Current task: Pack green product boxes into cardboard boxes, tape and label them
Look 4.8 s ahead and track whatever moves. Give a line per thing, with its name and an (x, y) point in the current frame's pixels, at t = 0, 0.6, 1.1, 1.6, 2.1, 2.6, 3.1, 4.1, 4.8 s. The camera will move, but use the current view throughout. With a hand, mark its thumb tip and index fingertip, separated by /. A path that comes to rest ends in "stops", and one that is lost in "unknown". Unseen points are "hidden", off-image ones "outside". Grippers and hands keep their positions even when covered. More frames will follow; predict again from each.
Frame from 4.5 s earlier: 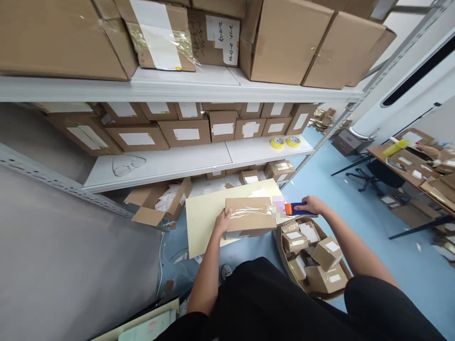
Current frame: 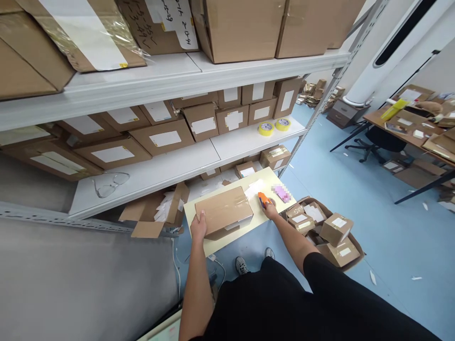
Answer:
white shipping label: (247, 197) (247, 197) (247, 197) (247, 197) (247, 192) (249, 196) (250, 190) (239, 190) (241, 181)
strip of white labels: (257, 187) (257, 187) (257, 187) (257, 187) (258, 182) (258, 182) (261, 177) (274, 169) (282, 167)
left hand: (202, 211)/(201, 213) (201, 214)/(201, 214) (202, 223)/(196, 215) unknown
right hand: (264, 207)/(263, 204) (244, 200)/(240, 197) (242, 205)/(238, 201) (248, 221)/(243, 211) (255, 194)/(253, 186) (257, 195)/(252, 189) (260, 188)/(257, 181) (269, 173)/(266, 167) (263, 168)/(260, 171)

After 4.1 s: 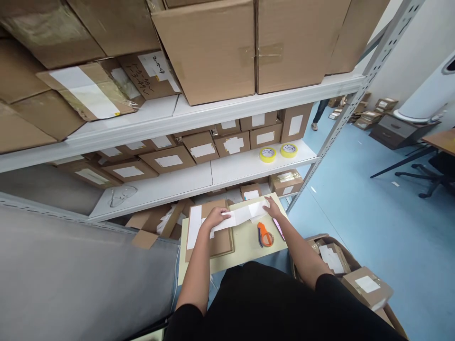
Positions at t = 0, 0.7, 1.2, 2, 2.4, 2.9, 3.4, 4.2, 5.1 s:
white shipping label: (225, 221) (224, 214) (240, 211) (239, 213) (241, 214) (242, 214) (249, 225) (244, 228) (247, 218)
left hand: (230, 216)/(230, 217) (228, 206)/(227, 207) (236, 215)/(241, 215) (236, 220)/(227, 209) (238, 220)/(228, 209) (239, 220)/(228, 208) (250, 225)/(252, 222) (246, 228)/(248, 225) (246, 221)/(246, 221)
right hand: (264, 205)/(264, 198) (251, 202)/(250, 204) (249, 208)/(248, 212) (255, 223)/(254, 223) (255, 223)/(255, 225) (255, 222)/(256, 224) (253, 223)/(252, 226) (247, 225)/(245, 228) (248, 221)/(249, 223)

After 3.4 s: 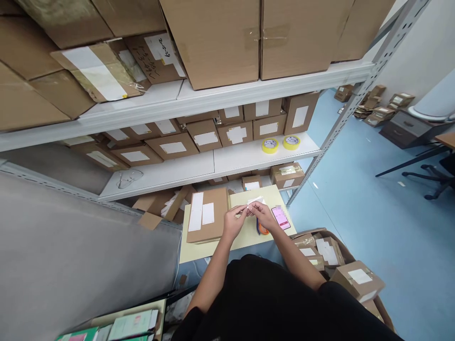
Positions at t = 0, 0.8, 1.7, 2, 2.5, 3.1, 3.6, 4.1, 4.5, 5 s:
white shipping label: (245, 207) (241, 210) (244, 202) (234, 201) (180, 212) (119, 247) (164, 229) (187, 231) (195, 230) (195, 231)
label backing paper: hidden hidden hidden (243, 205) (209, 208) (144, 210) hidden hidden hidden hidden
left hand: (247, 210)/(249, 207) (243, 212)/(245, 209) (243, 206)/(243, 207) (224, 202)/(225, 203) (170, 217)/(175, 217) (111, 251)/(122, 249) (168, 243)/(169, 241) (183, 235)/(180, 237) (188, 237)/(186, 239) (189, 237)/(187, 238)
right hand: (249, 207)/(248, 211) (244, 209)/(242, 212) (245, 206)/(246, 208) (247, 203)/(251, 206) (212, 206)/(217, 204) (148, 207)/(153, 205) (163, 235)/(171, 236) (187, 233)/(192, 235) (198, 234)/(202, 228) (200, 235)/(203, 230)

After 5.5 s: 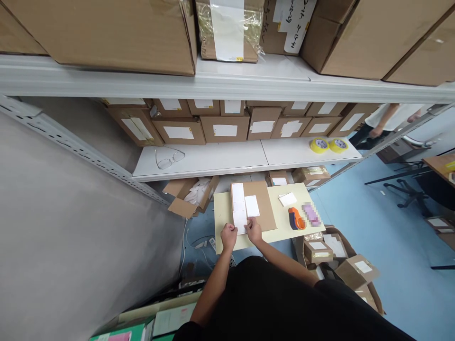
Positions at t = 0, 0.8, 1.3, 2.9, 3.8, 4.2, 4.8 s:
taped cardboard box: (252, 207) (252, 207) (252, 207) (239, 210) (325, 226) (391, 287) outside
left hand: (235, 228)/(234, 229) (235, 227)/(235, 228) (236, 228)/(234, 228) (231, 226)/(225, 214) (343, 258)/(329, 229) (429, 319)/(414, 289) outside
right hand: (246, 225)/(247, 220) (247, 225)/(248, 221) (247, 226)/(247, 221) (254, 222)/(251, 218) (378, 274)/(367, 257) outside outside

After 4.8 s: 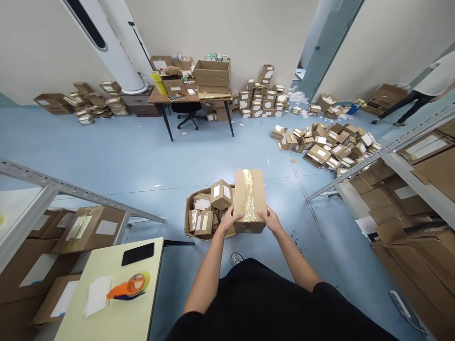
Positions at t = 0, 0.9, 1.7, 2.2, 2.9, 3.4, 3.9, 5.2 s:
taped cardboard box: (250, 200) (223, 216) stops
orange and blue tape dispenser: (129, 287) (129, 287) (129, 287) (131, 295) (123, 294) outside outside outside
left hand: (243, 213)/(238, 199) (178, 220)/(174, 211) outside outside outside outside unknown
right hand: (258, 211)/(258, 203) (208, 211)/(208, 200) outside/(38, 326) (112, 302)/(115, 296) (123, 301)/(124, 292) outside outside outside

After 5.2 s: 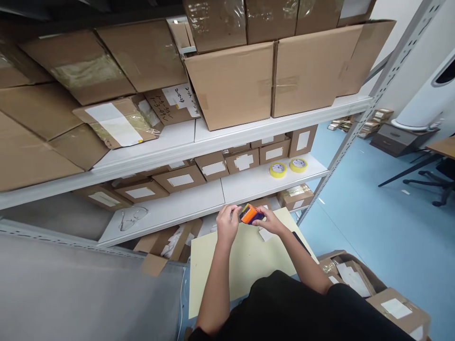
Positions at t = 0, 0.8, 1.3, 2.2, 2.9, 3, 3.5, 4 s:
orange and blue tape dispenser: (251, 215) (256, 201) (249, 185) (251, 181) stops
left hand: (238, 208)/(241, 211) (227, 217)/(217, 204) (208, 235)/(201, 221) (233, 243)/(234, 231) (269, 249)/(267, 239) (269, 248)/(267, 239) (265, 247)/(263, 239) (263, 248)/(261, 239)
right hand: (251, 223)/(254, 217) (258, 205)/(256, 196) (253, 189)/(249, 183) (290, 230)/(295, 221) (301, 242)/(304, 235) (301, 244)/(303, 236) (297, 249)/(301, 237) (301, 244)/(308, 230)

